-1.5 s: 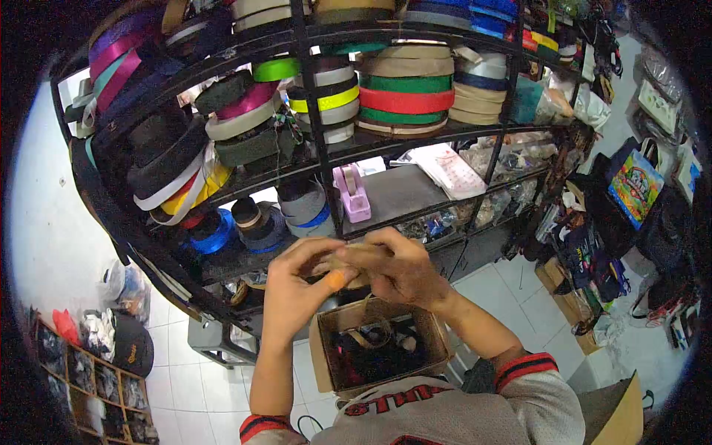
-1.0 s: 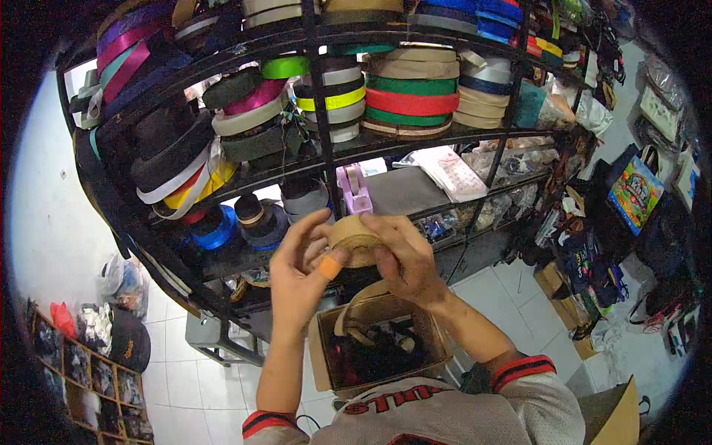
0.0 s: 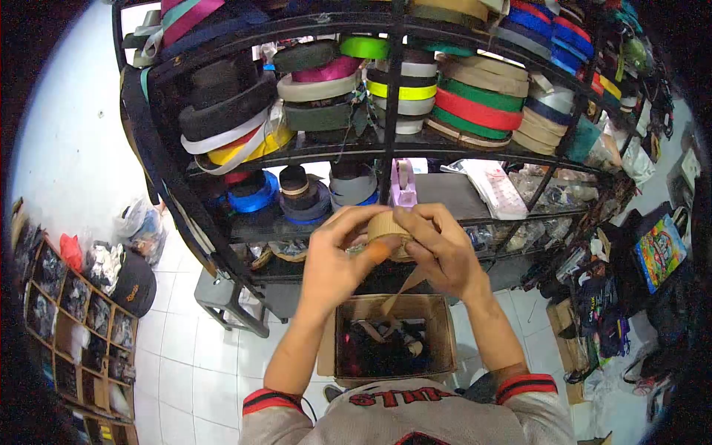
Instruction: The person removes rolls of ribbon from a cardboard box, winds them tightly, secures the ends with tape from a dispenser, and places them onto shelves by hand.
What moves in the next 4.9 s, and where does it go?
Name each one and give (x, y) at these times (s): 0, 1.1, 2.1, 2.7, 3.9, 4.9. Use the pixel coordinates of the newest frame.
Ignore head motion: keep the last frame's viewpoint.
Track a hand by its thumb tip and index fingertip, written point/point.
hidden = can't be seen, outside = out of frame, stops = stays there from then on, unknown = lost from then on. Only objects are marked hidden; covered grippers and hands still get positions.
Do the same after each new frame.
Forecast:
tan webbing ribbon roll: (388, 234) (398, 227) (407, 213) (403, 214) (421, 262) (404, 253)
left hand: (395, 239)/(381, 210) (382, 221)/(375, 194) (381, 205)/(395, 202) (375, 215)/(392, 203) (411, 251)/(405, 231) (392, 240)/(391, 227)
right hand: (410, 243)/(402, 202) (412, 229)/(415, 180) (413, 221)/(423, 181) (411, 234)/(428, 195) (423, 271)/(421, 232) (412, 256)/(414, 223)

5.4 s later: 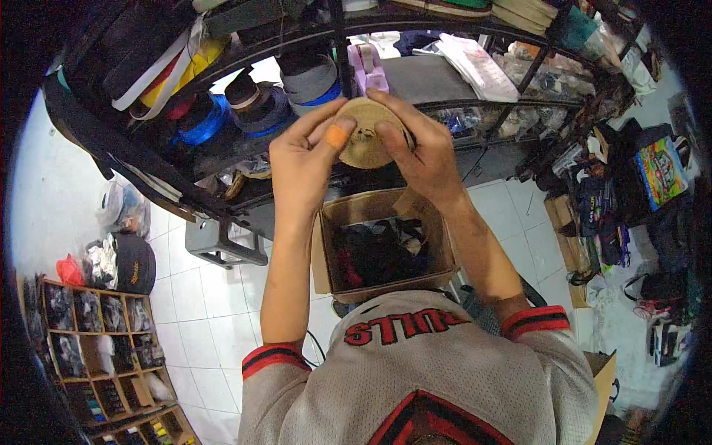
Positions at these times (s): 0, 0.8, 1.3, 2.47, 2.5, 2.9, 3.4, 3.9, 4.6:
tan webbing ribbon roll: (366, 132) (373, 129) (368, 128) (351, 144) (348, 148) (344, 139) (365, 114) (357, 98) (358, 96)
left hand: (350, 121)/(343, 107) (346, 125)/(350, 113) (348, 119)/(334, 98) (343, 120)/(345, 109) (342, 123)/(345, 112) (322, 117)/(326, 100) (325, 97)/(322, 82) (290, 91)/(333, 78) (308, 83)/(341, 74)
right hand: (381, 129)/(376, 93) (388, 131)/(387, 78) (371, 137)/(376, 72) (381, 151)/(386, 74) (387, 154)/(388, 76) (401, 111)/(392, 83) (362, 135)/(372, 70) (363, 110)/(391, 57) (375, 93)/(384, 55)

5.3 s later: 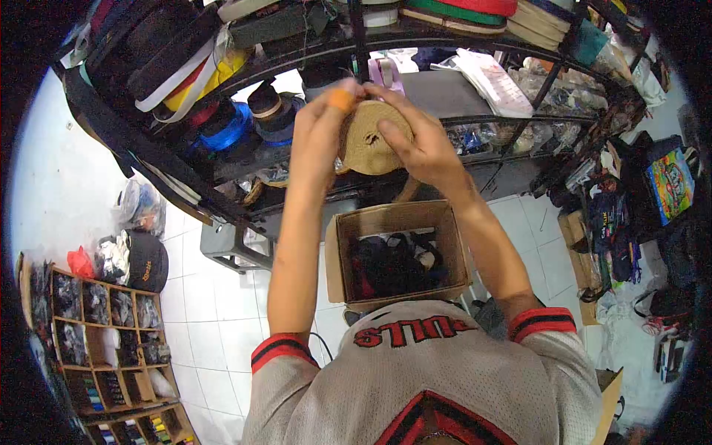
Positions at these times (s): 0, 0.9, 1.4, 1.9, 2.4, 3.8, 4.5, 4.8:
tan webbing ribbon roll: (374, 138) (371, 126) (362, 142) (368, 172) (355, 173) (352, 196) (340, 197) (341, 195)
left hand: (346, 81)/(366, 91) (334, 100)/(353, 98) (343, 113)/(354, 113) (374, 146)/(368, 143) (349, 139)/(354, 139) (343, 183)/(340, 180) (333, 185)/(333, 179) (335, 183)/(335, 177)
right hand: (382, 125)/(379, 85) (401, 113)/(400, 83) (382, 149)/(379, 108) (382, 155)/(379, 135) (369, 197)/(370, 140) (387, 85)/(393, 88) (390, 73)/(389, 80) (390, 83)/(394, 89)

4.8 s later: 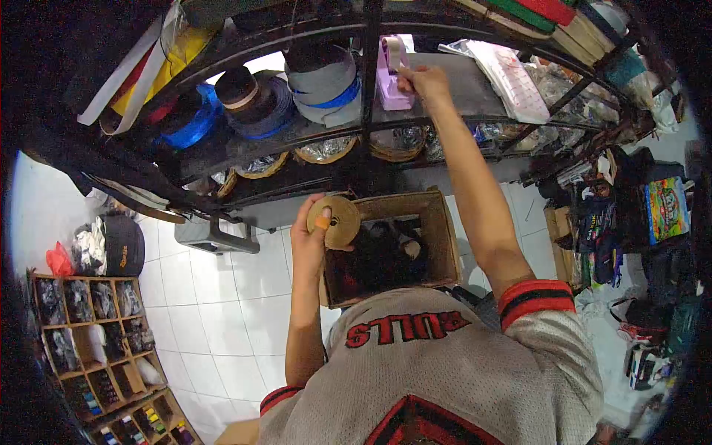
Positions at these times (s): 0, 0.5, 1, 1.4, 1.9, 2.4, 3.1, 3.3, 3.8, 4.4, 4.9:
tan webbing ribbon roll: (334, 221) (338, 218) (328, 215) (346, 218) (322, 230) (325, 232) (335, 200) (333, 203) (322, 190) (229, 211) (145, 201)
piece of clear adhesive tape: (397, 62) (402, 90) (441, 99) (397, 153) (343, 207) (344, 218) (355, 166) (353, 167) hidden hidden hidden
left hand: (327, 209)/(326, 197) (332, 206)/(331, 195) (320, 201)/(318, 191) (342, 224)/(326, 197) (317, 236)/(299, 210) (322, 241)/(303, 218) (316, 181)/(305, 158) (315, 183)/(304, 160) (306, 161)/(301, 144) (214, 193)/(217, 178) (143, 241)/(119, 174)
right hand: (398, 70)/(402, 78) (402, 91)/(402, 96) (439, 106)/(432, 110) (411, 162)/(406, 175) (356, 216)/(370, 220) (353, 225)/(376, 237) (370, 190)/(346, 156) (367, 197)/(345, 157) (341, 226)/(343, 149) (257, 248)/(226, 161) (166, 233)/(167, 114)

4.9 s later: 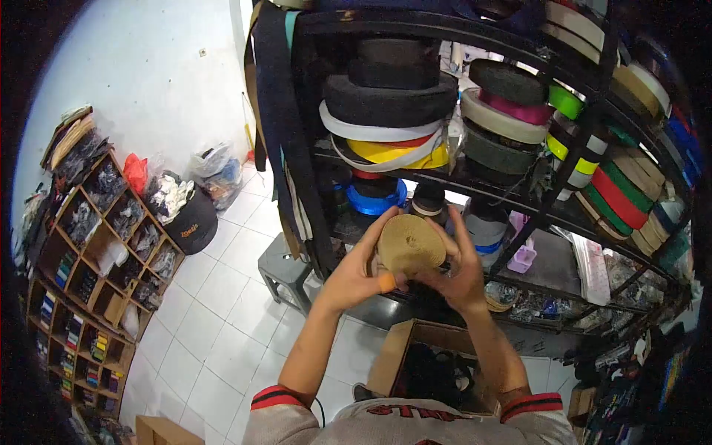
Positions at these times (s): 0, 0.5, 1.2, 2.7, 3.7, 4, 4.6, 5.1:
tan webbing ribbon roll: (412, 246) (376, 186) (489, 116) (332, 63) hidden hidden hidden hidden
left hand: (408, 270)/(395, 210) (385, 230)/(344, 149) (463, 147)/(477, 103) (326, 51)/(317, 56) (416, 292)/(418, 283) (416, 373)/(413, 368) stops
right hand: (412, 276)/(454, 207) (392, 223)/(428, 147) (486, 141)/(534, 103) (474, 286)/(476, 270) (458, 374)/(461, 371) (455, 399)/(459, 393) (442, 389)/(442, 381) (438, 351)/(438, 347)

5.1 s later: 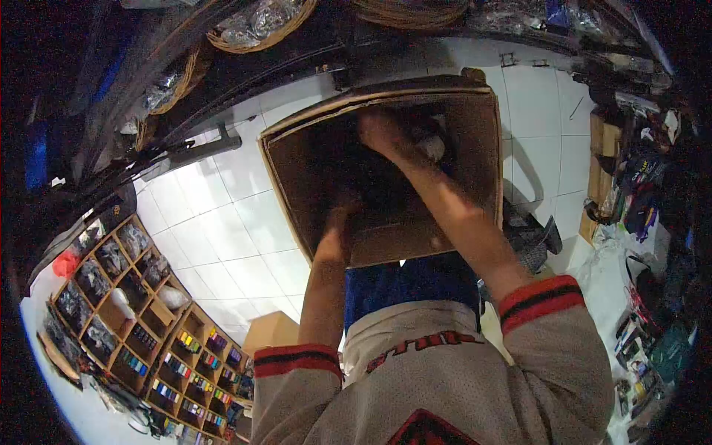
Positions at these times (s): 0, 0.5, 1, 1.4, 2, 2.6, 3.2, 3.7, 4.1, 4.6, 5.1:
navy blue webbing ribbon roll: hidden (352, 159) (348, 179) hidden hidden hidden hidden hidden hidden hidden hidden
left hand: (351, 183)/(346, 178) (347, 197)/(342, 192) (277, 229)/(241, 189) unknown
right hand: (364, 129)/(363, 118) (354, 149)/(361, 127) (386, 181)/(372, 100) unknown

